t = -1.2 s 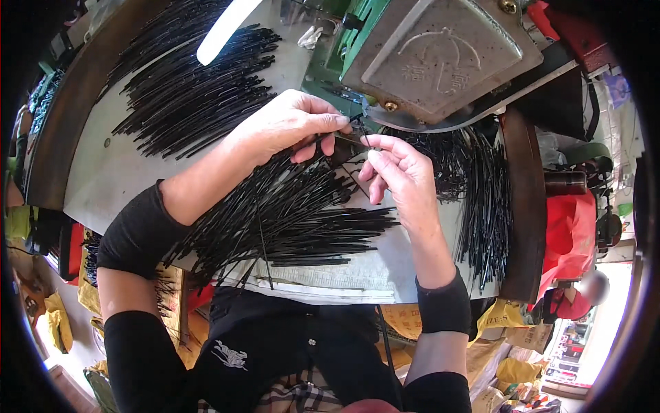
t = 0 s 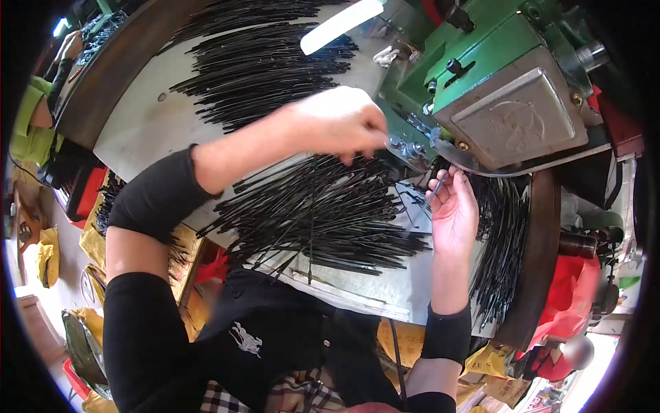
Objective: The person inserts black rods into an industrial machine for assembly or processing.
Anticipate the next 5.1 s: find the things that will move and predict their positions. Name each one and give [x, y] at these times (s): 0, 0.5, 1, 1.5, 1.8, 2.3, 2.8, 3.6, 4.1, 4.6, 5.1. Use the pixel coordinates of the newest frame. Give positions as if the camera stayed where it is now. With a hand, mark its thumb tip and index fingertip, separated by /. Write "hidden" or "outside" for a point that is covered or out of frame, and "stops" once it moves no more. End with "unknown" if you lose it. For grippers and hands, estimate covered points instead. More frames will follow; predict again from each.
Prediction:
long black rod: hidden hidden [351, 115] [354, 107] [377, 139] [373, 157] [374, 159] [371, 156] [373, 157] [398, 168] [408, 159]
short black rod with wire link: [435, 191] [435, 209] [430, 211] [411, 216] [404, 229] [410, 229] [412, 229] [413, 229] [402, 224] [419, 185] [433, 170]
left hand: [390, 144]/[374, 144] [339, 144]/[333, 139] [335, 120]/[333, 110] [341, 113]/[333, 107] [374, 135]/[369, 135] [393, 148]/[385, 158] [396, 149]/[387, 160] [398, 145]/[385, 158] [397, 146]/[385, 160] [396, 170]/[381, 173] [401, 155]/[382, 165]
right hand: [462, 177]/[452, 170] [456, 174]/[445, 170] [452, 175]/[439, 170] [421, 181]/[407, 182] [402, 186]/[389, 178] [407, 187]/[393, 176] [408, 187]/[395, 177] [410, 184]/[394, 175] [391, 200]/[372, 195] [418, 182]/[408, 172] [446, 171]/[434, 162]

